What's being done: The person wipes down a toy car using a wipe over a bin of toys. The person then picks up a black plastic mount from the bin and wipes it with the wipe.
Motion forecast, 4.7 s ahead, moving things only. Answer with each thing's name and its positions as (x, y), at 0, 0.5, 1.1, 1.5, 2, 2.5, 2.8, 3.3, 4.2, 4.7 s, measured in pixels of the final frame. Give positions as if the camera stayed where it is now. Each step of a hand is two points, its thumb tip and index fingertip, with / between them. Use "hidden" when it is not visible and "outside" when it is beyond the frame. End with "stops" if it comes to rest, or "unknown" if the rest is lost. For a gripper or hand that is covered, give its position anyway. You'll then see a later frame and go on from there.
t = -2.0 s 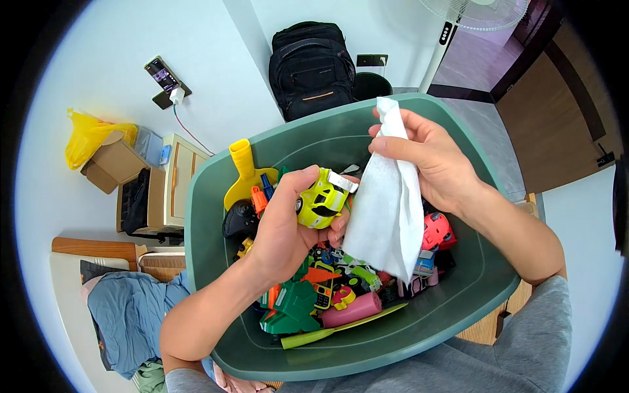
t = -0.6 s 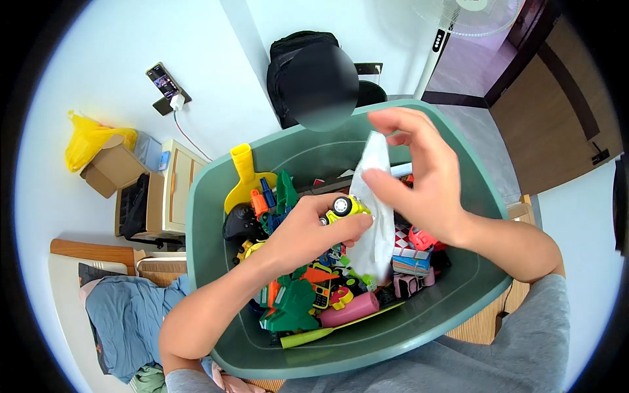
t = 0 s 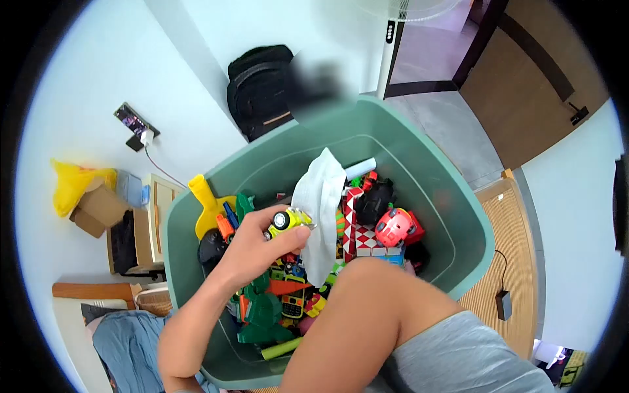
yellow-green toy car: (288, 223) (298, 230) (296, 231) (295, 231) (293, 226) (262, 218) (254, 201) (254, 199) (272, 209) (266, 203)
white wipe: (319, 208) (327, 215) (325, 215) (326, 216) (322, 215) (310, 262) (284, 202) (292, 214) (303, 160) (291, 210)
left hand: (309, 229)/(308, 228) (314, 241)/(316, 229) (312, 243)/(314, 230) (317, 240)/(313, 236) (313, 234)/(311, 233) (267, 204)/(281, 203) (262, 196)/(278, 198) (257, 195)/(278, 198) (293, 224)/(288, 188) (290, 225)/(289, 189)
right hand: (246, 383)/(234, 370) (242, 363)/(235, 351) (239, 369)/(232, 359) (239, 376)/(234, 368) outside (219, 191)/(219, 199) (278, 183)/(283, 151) (281, 186)/(278, 200) (312, 140)/(302, 145) (291, 196)/(282, 179)

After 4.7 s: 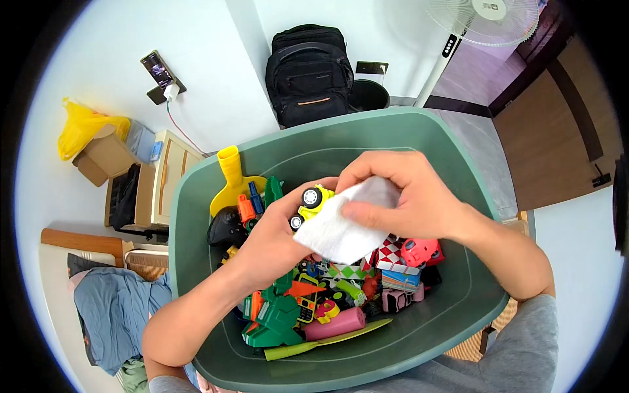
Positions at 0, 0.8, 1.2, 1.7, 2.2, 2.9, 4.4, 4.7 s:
yellow-green toy car: (312, 204) (353, 208) (361, 240) (346, 235) (353, 244) (352, 189) (309, 232) (316, 211)
white wipe: (346, 224) (380, 195) (367, 214) (361, 218) (363, 225) (365, 228) (355, 228) (355, 234)
left hand: (338, 238)/(340, 193) (338, 235)/(311, 173) outside/(396, 357) (353, 366)/(366, 339) (357, 365)/(363, 346) (354, 372)/(355, 355) (309, 179)/(337, 188) (300, 171)/(334, 182)
right hand: (351, 209)/(342, 184) (361, 179)/(348, 188) (353, 201)/(347, 202) (347, 206)/(341, 203) (352, 215)/(348, 209) (352, 216)/(347, 208) (341, 202)/(331, 212) (345, 226)/(340, 199)

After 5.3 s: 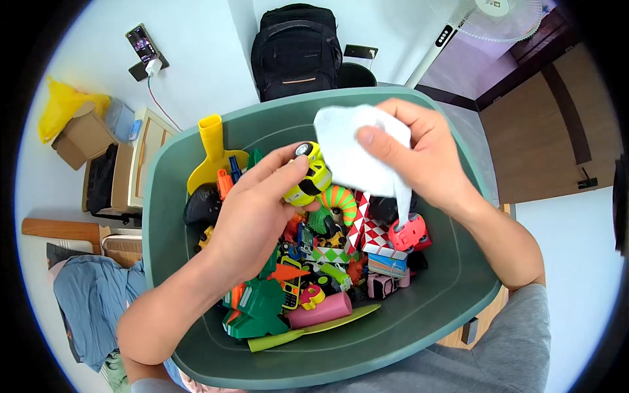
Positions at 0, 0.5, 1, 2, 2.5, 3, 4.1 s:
yellow-green toy car: (308, 175) (311, 171) (308, 174) (317, 166) stops
white wipe: (359, 149) (354, 179) (375, 169) (360, 210) (357, 210) (355, 212) (359, 215)
left hand: (300, 153)/(317, 145) (310, 165)/(329, 140) (298, 185)/(319, 139) (334, 193)/(311, 140) (335, 191)/(312, 139) (334, 191)/(311, 139) (335, 198)/(312, 145)
right hand: (361, 134)/(356, 132) (346, 167)/(344, 152) (383, 152)/(372, 150) (338, 185)/(332, 167) (337, 183)/(326, 168) (335, 182)/(327, 172) (339, 176)/(326, 172)

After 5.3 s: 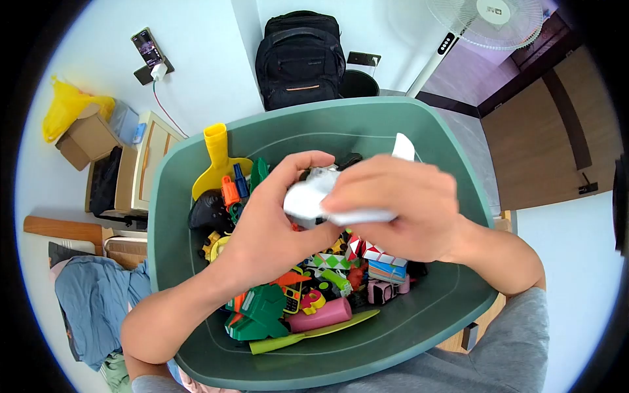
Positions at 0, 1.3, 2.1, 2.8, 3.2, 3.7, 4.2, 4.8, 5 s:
yellow-green toy car: (316, 179) (306, 188) (320, 183) (319, 177) (319, 175) (318, 172) (322, 179) stops
white wipe: (329, 199) (372, 194) (375, 230) (370, 231) (366, 227) (365, 225) (370, 224) stops
left hand: (340, 229)/(331, 163) (326, 219)/(314, 155) (301, 159)/(319, 137) (303, 172)/(316, 134) (301, 175)/(314, 133) (295, 175)/(311, 130) (302, 178)/(320, 132) (292, 161)/(316, 132) (290, 151)/(320, 135)
right hand: (350, 217)/(333, 201) (369, 166)/(340, 157) (338, 184)/(329, 190) (335, 210)/(326, 177) (336, 184)/(327, 181) (335, 218)/(322, 173) (344, 162)/(329, 176) (336, 200)/(326, 182) (336, 188)/(328, 181)

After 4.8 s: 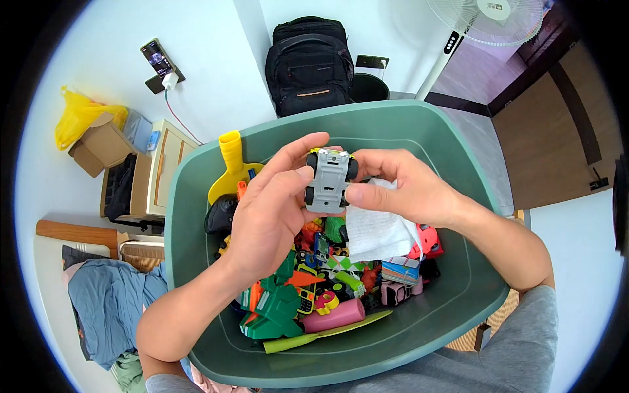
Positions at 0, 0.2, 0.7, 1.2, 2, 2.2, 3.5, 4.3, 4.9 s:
yellow-green toy car: (329, 180) (329, 183) (317, 191) (326, 204) hidden hidden (345, 272) stops
white wipe: (378, 226) (379, 228) (385, 200) (407, 309) (373, 189) (369, 198) (445, 190) (425, 213) (436, 195)
left hand: (302, 165)/(325, 137) (300, 156)/(328, 139) (309, 165)/(324, 153) (351, 210)/(347, 188) (323, 318)/(343, 304) (321, 318)/(343, 303) (333, 308)/(348, 277) stops
right hand: (345, 202)/(336, 185) (345, 190)/(338, 184) (356, 182)/(356, 147) outside (368, 185)/(354, 162) (375, 192)/(349, 172) (403, 223)/(392, 210) (407, 206)/(399, 199) (409, 217)/(398, 209)

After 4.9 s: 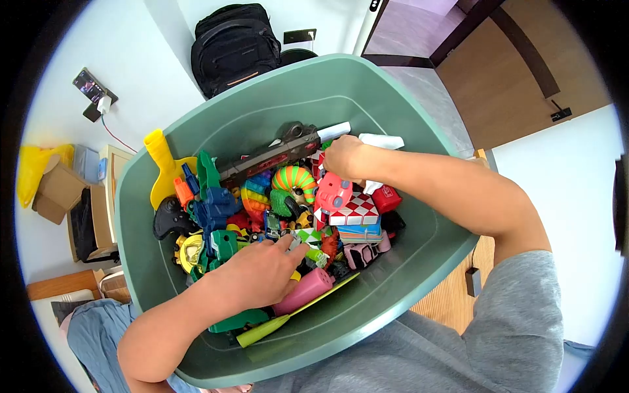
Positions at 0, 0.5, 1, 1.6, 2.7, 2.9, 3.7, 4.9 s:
yellow-green toy car: (293, 243) (292, 243) (289, 242) (281, 248) stops
white wipe: (380, 145) (381, 171) (386, 182) (331, 189) (271, 160) (261, 176) (277, 170) (273, 187)
black plastic mount: hidden hidden (361, 209) (258, 166) (257, 204) (234, 192) (227, 175) (219, 181)
left hand: (291, 283)/(299, 248) (292, 282)/(299, 246) (290, 280)/(298, 241) (272, 170)/(263, 159) (230, 146)/(280, 160) (204, 138)/(264, 149) (266, 187)/(271, 164) (229, 139)/(256, 153)
right hand: (356, 174)/(343, 169) (365, 185)/(340, 167) (364, 196)/(356, 174) (270, 161)/(280, 158) (254, 135)/(246, 98) (251, 170)/(230, 131) (251, 160)/(253, 127) (249, 164)/(251, 146)

